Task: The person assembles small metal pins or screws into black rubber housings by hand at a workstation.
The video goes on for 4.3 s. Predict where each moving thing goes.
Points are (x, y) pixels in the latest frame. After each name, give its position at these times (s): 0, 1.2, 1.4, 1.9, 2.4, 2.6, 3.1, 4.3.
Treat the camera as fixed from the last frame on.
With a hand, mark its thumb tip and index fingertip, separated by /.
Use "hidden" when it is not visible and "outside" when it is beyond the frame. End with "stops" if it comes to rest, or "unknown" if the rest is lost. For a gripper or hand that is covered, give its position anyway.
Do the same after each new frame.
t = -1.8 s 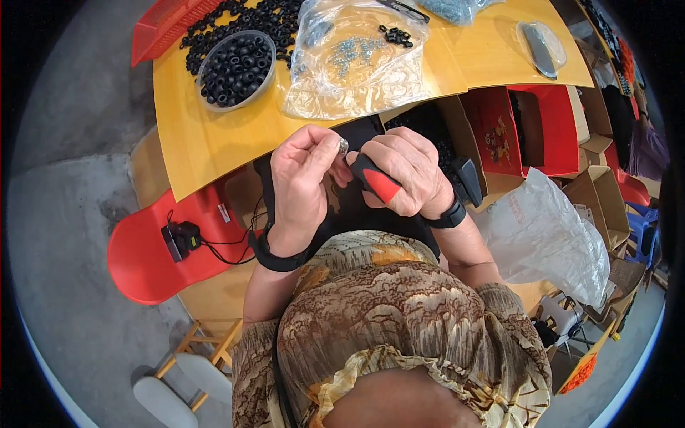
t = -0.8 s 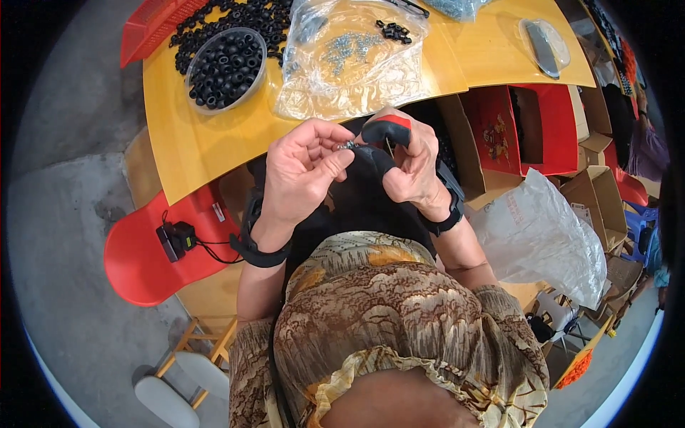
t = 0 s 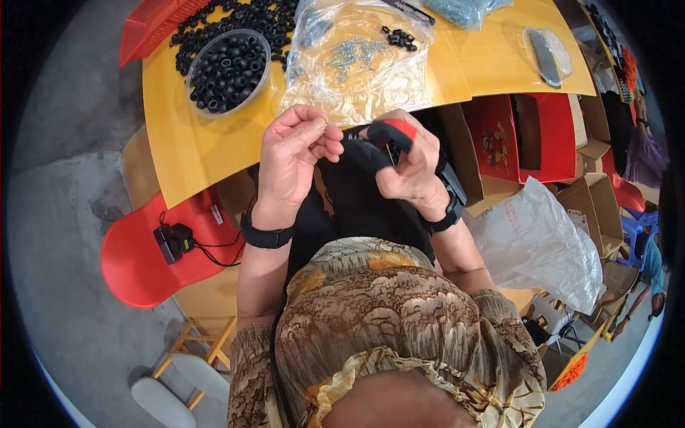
small metal spring: (354, 136) (338, 108) (342, 118) (341, 129) (351, 132) (352, 133) (351, 135) (353, 139)
left hand: (315, 122)/(321, 120) (329, 105)/(332, 102) (339, 119)/(342, 115) (337, 129)/(340, 125) (348, 140)/(349, 127) (350, 142)/(348, 130) (346, 140)/(344, 132) (329, 131)/(334, 132)
right hand: (379, 146)/(377, 136) (361, 111)/(360, 104) (356, 120)/(354, 120) (352, 136)/(353, 137) (359, 133)/(361, 132) (367, 133)/(360, 132) (364, 135)/(360, 130) (372, 146)/(372, 137)

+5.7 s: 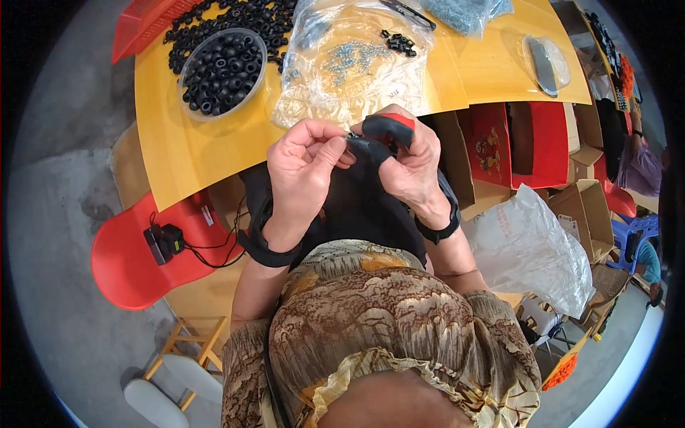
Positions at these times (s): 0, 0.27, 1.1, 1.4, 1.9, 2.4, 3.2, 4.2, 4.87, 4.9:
small metal spring: (351, 135) (350, 142) (346, 152) (349, 150) (350, 155) (353, 156) (346, 148) stops
left hand: (343, 139)/(343, 136) (342, 143)/(338, 141) (338, 150)/(337, 151) (343, 150)/(342, 148) (344, 154)/(341, 153) (347, 152)/(344, 155) (338, 145)/(333, 145) (335, 147)/(329, 148) (339, 145)/(341, 147) (338, 143)/(340, 145)
right hand: (362, 146)/(362, 131) (361, 149)/(362, 139) (367, 157)/(363, 147) (365, 154)/(370, 142) (369, 160)/(372, 151) (366, 162)/(369, 153) (344, 172)/(353, 153) (350, 160)/(359, 151) (382, 136)/(386, 130) (386, 129)/(391, 123)

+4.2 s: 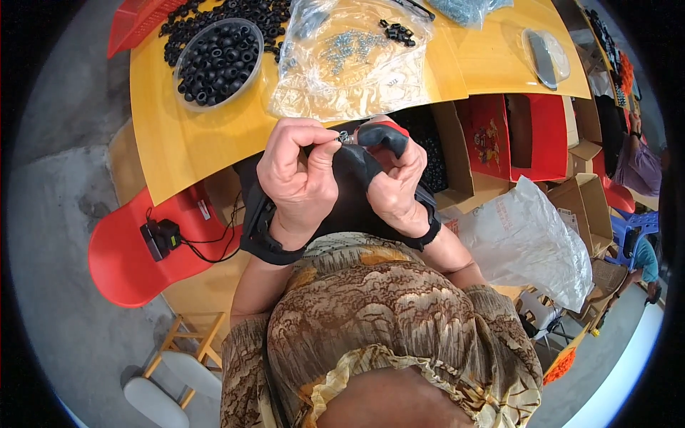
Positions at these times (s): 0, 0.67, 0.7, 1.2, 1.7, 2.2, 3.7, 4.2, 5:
small metal spring: (345, 137) (349, 138) (348, 134) (336, 94) (335, 106) (333, 121) (347, 156) (313, 196) (327, 211)
round black housing: hidden hidden hidden hidden hidden hidden (233, 90) (295, 186) (321, 226)
left hand: (334, 135)/(328, 136) (339, 134)/(341, 135) (338, 131)/(339, 133) (331, 90)/(332, 91) (333, 94)/(336, 95) (324, 117)/(325, 119) (231, 99)/(229, 87) (300, 197)/(290, 174) (329, 236)/(313, 218)
right hand: (350, 149)/(359, 139) (383, 125)/(387, 118) (387, 118)/(392, 112) (414, 78)/(422, 80) (389, 93)/(391, 79) (347, 133)/(343, 122) (349, 167)/(352, 156) (326, 200)/(328, 194) (339, 224)/(339, 216)

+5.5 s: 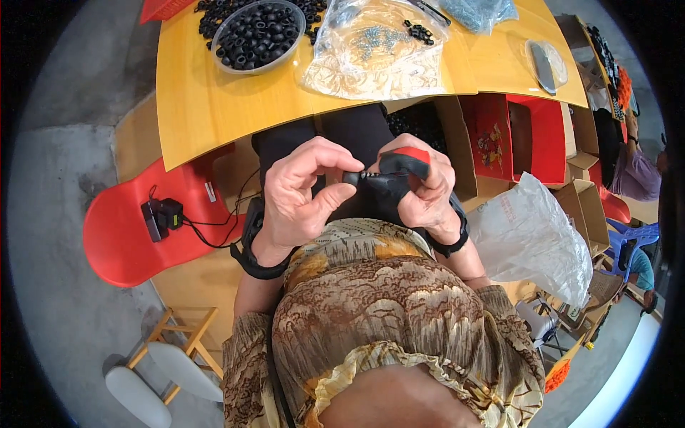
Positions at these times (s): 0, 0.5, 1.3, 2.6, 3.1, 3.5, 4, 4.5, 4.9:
small metal spring: (365, 175) (366, 183) hidden (343, 127) (338, 118) (351, 127) (360, 138) hidden hidden
round black housing: (351, 178) (353, 178) (350, 155) (340, 127) (335, 118) (346, 127) (352, 137) (358, 146) (362, 153)
small black plunger insert: hidden hidden hidden hidden (401, 96) (363, 132) (370, 142) (372, 151) (374, 157)
left hand: (359, 191)/(356, 169) (361, 190)/(353, 170) (349, 155)/(349, 151) (338, 125)/(340, 127) (336, 119)/(336, 116) (352, 132)/(349, 125) (358, 143)/(352, 132) (366, 149)/(356, 143) (363, 153)/(355, 149)
right hand: (386, 178)/(384, 169) (383, 184)/(378, 176) (381, 180)/(378, 163) (435, 53)/(440, 51) (409, 96)/(409, 85) (368, 140)/(368, 121) (370, 154)/(378, 131) (383, 159)/(380, 148) (390, 158)/(381, 142)

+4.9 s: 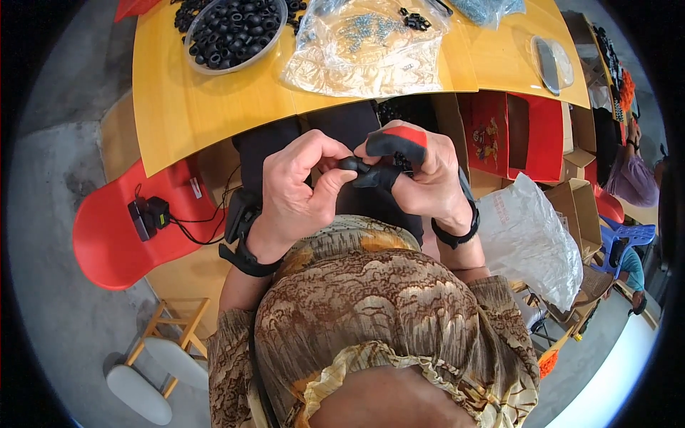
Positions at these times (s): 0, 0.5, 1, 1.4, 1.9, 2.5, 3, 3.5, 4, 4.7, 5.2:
round black housing: (349, 165) (352, 174) (359, 189) (365, 197) (369, 209) (369, 210) (369, 219) (371, 217) hidden hidden hidden
small black plunger insert: (363, 168) (364, 177) (373, 190) (376, 200) (379, 211) hidden hidden hidden hidden hidden hidden
left hand: (350, 164)/(342, 161) (355, 177)/(345, 173) (364, 189)/(354, 185) (366, 196)/(358, 194) (377, 208)/(366, 205) (378, 211)/(367, 209) (381, 224)/(373, 213) (377, 219)/(383, 206) (356, 200)/(378, 166) (356, 137)/(363, 132) (346, 129)/(348, 115)
right hand: (381, 168)/(371, 154) (388, 178)/(377, 172) (380, 189)/(382, 183) (388, 193)/(389, 190) (390, 202)/(390, 205) (390, 205)/(389, 203) (373, 225)/(367, 215) (376, 221)/(369, 217) (369, 192)/(355, 177) (356, 159)/(352, 153) (462, 132)/(464, 112)

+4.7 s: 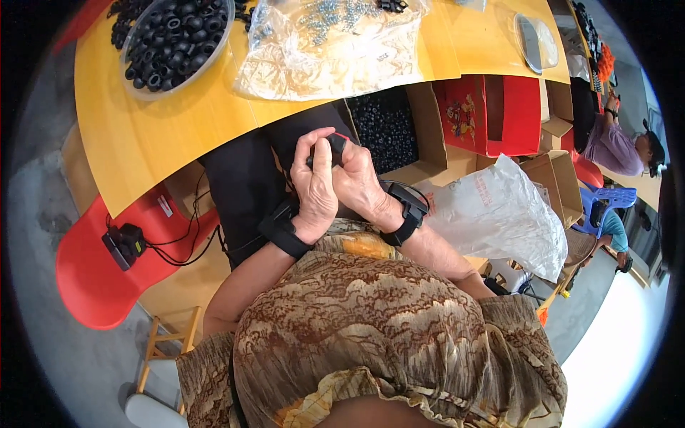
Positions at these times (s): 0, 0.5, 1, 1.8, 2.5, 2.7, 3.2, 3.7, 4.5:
round black housing: hidden hidden hidden hidden (154, 72) (180, 84) (212, 97) (266, 90) (301, 109)
small metal spring: hidden hidden hidden hidden hidden hidden hidden (365, 27) (319, 105)
left hand: (325, 140)/(332, 131) (314, 139)/(313, 120) (180, 68)/(178, 55) (173, 70)/(180, 53) (153, 76)/(158, 51) (172, 90)/(183, 63) (209, 106)/(216, 75) (267, 96)/(265, 73) (302, 118)/(300, 91)
right hand: (326, 160)/(321, 154) (439, 117)/(441, 95) (408, 22)/(407, 14) (376, 48)/(375, 42) (367, 43)/(370, 36) (363, 43)/(368, 37) (361, 40)/(363, 33) (366, 34)/(377, 15) (332, 108)/(320, 102)

